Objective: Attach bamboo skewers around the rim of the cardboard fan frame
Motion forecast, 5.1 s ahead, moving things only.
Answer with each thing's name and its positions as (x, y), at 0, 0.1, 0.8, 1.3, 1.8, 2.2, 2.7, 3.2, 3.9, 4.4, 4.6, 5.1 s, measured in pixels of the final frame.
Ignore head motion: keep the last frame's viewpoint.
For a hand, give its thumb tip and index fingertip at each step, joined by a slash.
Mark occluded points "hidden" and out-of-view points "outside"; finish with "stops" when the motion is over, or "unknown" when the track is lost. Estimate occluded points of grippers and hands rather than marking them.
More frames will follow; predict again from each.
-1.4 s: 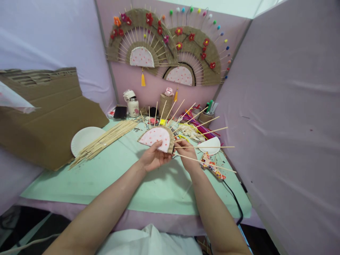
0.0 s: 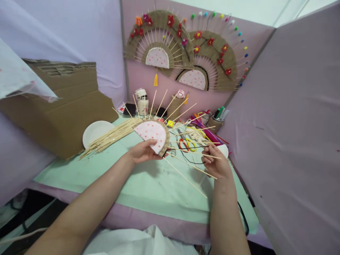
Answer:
cardboard fan frame with skewers: (153, 135) (153, 136) (156, 139) (155, 139) (156, 140) (159, 140) (170, 146) (163, 143) (152, 135) (156, 137) (158, 140) (165, 148)
thin black cord: (190, 149) (190, 150) (191, 150) (192, 151) (195, 150) (189, 150) (189, 139) (190, 147) (189, 135) (188, 140) (184, 141) (186, 141)
left hand: (158, 142)/(167, 144) (158, 143)/(167, 144) (158, 143)/(168, 147) (157, 142)/(166, 145) (158, 144)/(165, 147) (159, 144)/(168, 148) (170, 149)/(184, 152) (164, 150)/(174, 146) (155, 139)/(163, 134) (157, 143)/(167, 138) (159, 145)/(170, 140) (164, 156)/(178, 151)
right hand: (209, 146)/(209, 146) (208, 147)/(209, 146) (210, 148)/(211, 146) (216, 147)/(215, 144) (220, 147)/(221, 145) (203, 145)/(207, 144) (187, 133)/(190, 133) (196, 136)/(198, 135) (214, 133)/(215, 133) (205, 134)/(208, 134) (198, 136)/(203, 134) (192, 136)/(195, 134)

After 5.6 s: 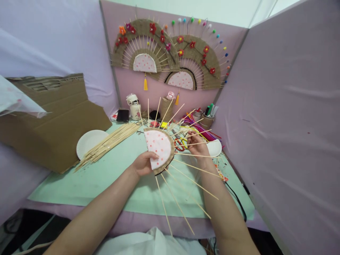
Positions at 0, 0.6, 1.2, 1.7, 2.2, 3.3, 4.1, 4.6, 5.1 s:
cardboard fan frame with skewers: (159, 149) (154, 144) (158, 147) (160, 151) (157, 151) (155, 148) (155, 148) (144, 138) (138, 136)
thin black cord: (182, 142) (187, 137) (185, 141) (179, 143) (177, 143) (192, 134) (190, 133) (172, 127) (172, 119)
left hand: (158, 158)/(169, 149) (154, 151)/(163, 140) (156, 156)/(167, 148) (156, 155)/(169, 147) (152, 155)/(166, 142) (153, 150)/(164, 139) (152, 150)/(164, 139) (140, 140)/(153, 128) (134, 138)/(146, 127)
right hand: (191, 134)/(194, 132) (210, 129)/(212, 128) (198, 131)/(202, 130) (181, 137)/(184, 135) (180, 139)/(183, 136) (216, 130)/(218, 128) (208, 129)/(211, 127) (184, 113)/(187, 111) (193, 104)/(192, 103)

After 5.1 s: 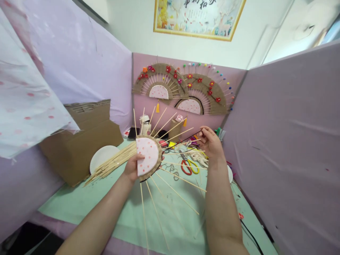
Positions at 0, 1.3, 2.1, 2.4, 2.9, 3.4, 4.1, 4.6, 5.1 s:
cardboard fan frame with skewers: (149, 156) (150, 157) (152, 159) (151, 160) (146, 156) (141, 154) (146, 156) stops
thin black cord: (182, 142) (169, 158) (168, 163) (168, 166) (166, 162) (151, 167) (152, 176) stops
left hand: (146, 158)/(157, 148) (146, 158)/(155, 148) (147, 153)/(158, 150) (146, 154)/(158, 149) (141, 152)/(148, 145) (138, 151)/(141, 144) (145, 155)/(147, 148) stops
right hand: (202, 130)/(202, 129) (172, 150)/(167, 149) (164, 151)/(166, 152) (163, 151)/(163, 152) (163, 148)/(161, 151) (153, 173)/(152, 177) (149, 172)/(151, 179) (153, 172)/(152, 179) (152, 171)/(152, 179)

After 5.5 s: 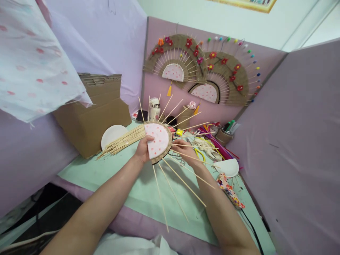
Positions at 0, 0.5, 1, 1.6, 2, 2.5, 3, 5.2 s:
cardboard fan frame with skewers: (158, 140) (159, 144) (160, 145) (161, 146) (163, 148) (164, 150) (163, 150) (165, 137)
thin black cord: (174, 154) (176, 152) (192, 138) (198, 132) (191, 136) (181, 146) (179, 146) hidden
left hand: (155, 139)/(162, 130) (155, 142)/(165, 133) (157, 144)/(168, 136) (158, 144)/(168, 135) (159, 146)/(170, 138) (160, 148)/(173, 141) (158, 144)/(170, 138) (162, 129)/(173, 126)
right hand: (171, 145)/(171, 146) (172, 145)/(170, 144) (210, 127)/(207, 124) (224, 126)/(223, 123) (209, 124)/(210, 122) (178, 129)/(182, 128) (176, 132)/(177, 130) unknown

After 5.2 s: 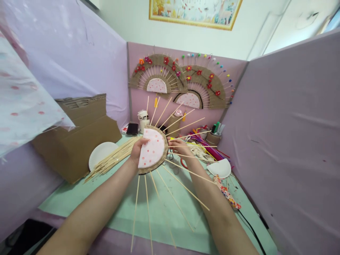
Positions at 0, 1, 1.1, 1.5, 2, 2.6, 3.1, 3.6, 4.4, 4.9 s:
cardboard fan frame with skewers: (154, 149) (165, 157) (165, 158) (166, 161) (164, 165) (169, 168) (168, 166) (168, 167) (165, 167) (164, 166)
thin black cord: hidden (181, 148) (181, 148) (183, 149) (187, 136) (187, 139) (183, 140) (179, 142) (178, 131) (177, 128)
left hand: (149, 142)/(160, 137) (164, 148)/(174, 147) (165, 146)/(174, 147) (169, 147)/(175, 150) (167, 150)/(176, 151) (173, 155)/(181, 157) (170, 149)/(180, 152) (169, 145)/(180, 149) (167, 144)/(178, 143) (165, 142)/(178, 145)

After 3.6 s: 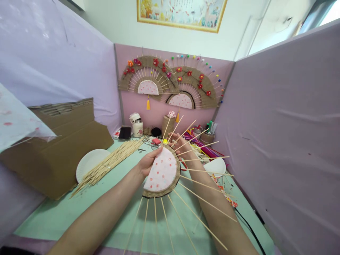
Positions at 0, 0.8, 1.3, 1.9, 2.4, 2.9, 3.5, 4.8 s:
cardboard fan frame with skewers: (163, 171) (160, 172) (158, 171) (158, 172) (155, 171) (151, 171) stops
thin black cord: (173, 145) (172, 134) (170, 130) (169, 133) hidden hidden (173, 142) (174, 140)
left hand: (163, 148)/(175, 151) (160, 148)/(172, 146) (158, 146)/(172, 148) (158, 147)/(172, 151) (156, 147)/(162, 151) (150, 148)/(147, 138) (153, 148)/(149, 141) (150, 147)/(147, 140)
right hand: (177, 134)/(173, 134) (187, 116)/(182, 116) (183, 108)/(177, 107) (180, 110)/(164, 113) unknown

